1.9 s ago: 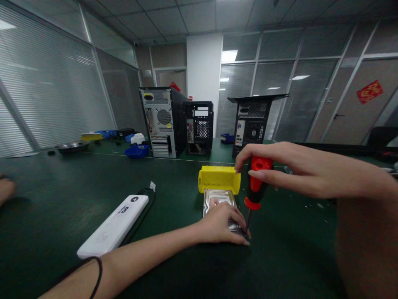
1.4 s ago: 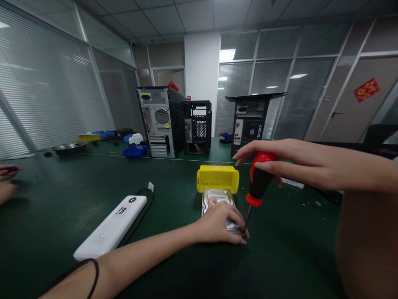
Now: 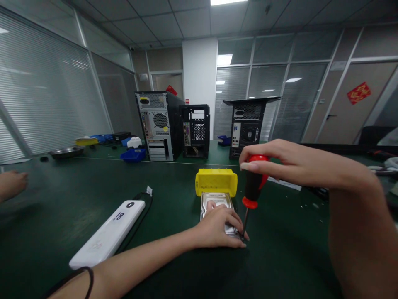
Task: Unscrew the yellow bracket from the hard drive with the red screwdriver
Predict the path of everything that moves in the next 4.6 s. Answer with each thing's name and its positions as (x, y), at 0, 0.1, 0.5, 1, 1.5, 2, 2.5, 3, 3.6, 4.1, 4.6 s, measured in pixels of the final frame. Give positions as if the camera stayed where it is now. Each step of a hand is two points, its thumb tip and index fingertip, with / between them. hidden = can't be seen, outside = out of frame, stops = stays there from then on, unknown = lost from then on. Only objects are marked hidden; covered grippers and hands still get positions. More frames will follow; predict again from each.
right hand: (248, 170)/(242, 177) (253, 165)/(238, 170) (246, 170)/(233, 173) (255, 165)/(236, 168) (254, 170)/(234, 170) (253, 173)/(233, 167) (250, 173)/(239, 174) (250, 178)/(249, 184) unknown

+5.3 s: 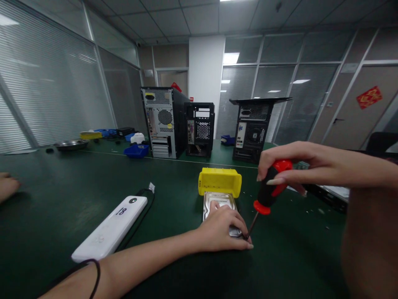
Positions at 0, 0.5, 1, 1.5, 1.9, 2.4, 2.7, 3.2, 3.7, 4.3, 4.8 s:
red and black screwdriver: (266, 199) (263, 199) (263, 203) (264, 203) (260, 196) (261, 192) (260, 193) (264, 195) (262, 196) (258, 192) (261, 195)
right hand: (275, 185)/(260, 184) (275, 188)/(254, 181) (280, 184)/(250, 177) (279, 184)/(247, 171) (264, 177)/(247, 168) (259, 171)/(256, 173) (264, 166)/(248, 167) (263, 158)/(255, 169) (264, 170)/(254, 174) (254, 165)/(250, 172) (253, 172)/(254, 178)

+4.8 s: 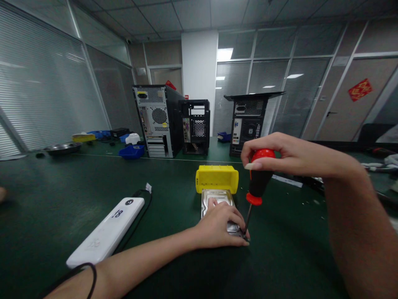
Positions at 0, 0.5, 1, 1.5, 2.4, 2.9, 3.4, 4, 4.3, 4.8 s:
red and black screwdriver: (256, 189) (258, 193) (256, 192) (256, 187) (256, 190) (258, 191) (257, 194) (243, 174) (286, 142) (287, 229)
left hand: (251, 248)/(249, 240) (250, 249)/(247, 238) (251, 248)/(248, 239) (250, 249)/(249, 239) (253, 248)/(250, 241) (252, 249)/(249, 240) (250, 249)/(249, 238) (249, 247)/(249, 239) (248, 248)/(250, 239) (222, 222)/(226, 217)
right hand: (248, 167)/(250, 173) (252, 167)/(240, 169) (254, 164)/(247, 169) (246, 162)/(244, 161) (254, 168)/(246, 168) (262, 169)/(245, 168) (261, 171)/(238, 164) (240, 146)/(233, 147) (271, 105)/(269, 109) (243, 202)/(238, 199)

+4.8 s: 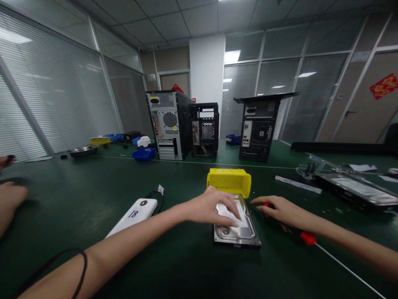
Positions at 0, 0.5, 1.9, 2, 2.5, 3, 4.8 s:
red and black screwdriver: (308, 238) (300, 240) (259, 242) (257, 266) (263, 283) (281, 223) (286, 226)
silver hard drive: (234, 218) (234, 218) (239, 213) (240, 214) (240, 214) (240, 214) (241, 217)
left hand: (237, 227)/(242, 222) (215, 253)/(203, 232) (233, 251)/(220, 241) (227, 249)/(216, 244) outside/(218, 290) (231, 241)/(228, 242) (228, 226)/(225, 225)
right hand: (257, 207)/(251, 204) (254, 213)/(250, 210) (245, 242)/(239, 243) (248, 270)/(242, 268) outside/(244, 279) (262, 191)/(250, 173) (250, 202)/(244, 195)

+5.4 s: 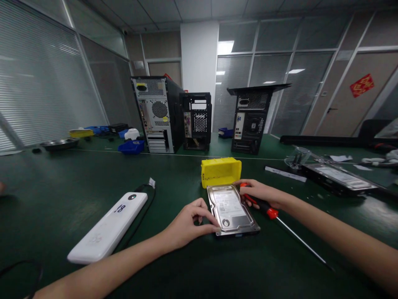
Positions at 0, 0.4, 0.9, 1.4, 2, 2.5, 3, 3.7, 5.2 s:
red and black screwdriver: (272, 213) (287, 195) (267, 193) (246, 187) (245, 188) (248, 193) (249, 195) (246, 196) (227, 185)
left hand: (221, 230)/(220, 227) (222, 240)/(221, 233) stops
right hand: (238, 193)/(232, 185) (250, 170)/(246, 160) (244, 161)/(240, 153) (241, 152)/(246, 147) (241, 154)/(248, 146) (246, 162)/(257, 151) (246, 164)/(260, 152) (241, 169)/(254, 157) (205, 163)/(209, 146)

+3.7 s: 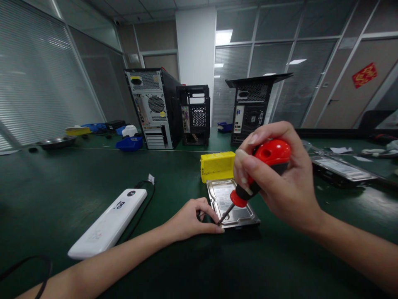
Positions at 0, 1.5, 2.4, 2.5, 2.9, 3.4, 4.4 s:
red and black screwdriver: (245, 189) (225, 179) (223, 177) (222, 178) (224, 181) (222, 180) (225, 177)
right hand: (240, 161)/(253, 147) (202, 156)/(205, 138) (210, 147)/(205, 136) (213, 148)/(201, 134) (212, 167)/(208, 148) (220, 150)/(204, 145) (221, 152)/(211, 143)

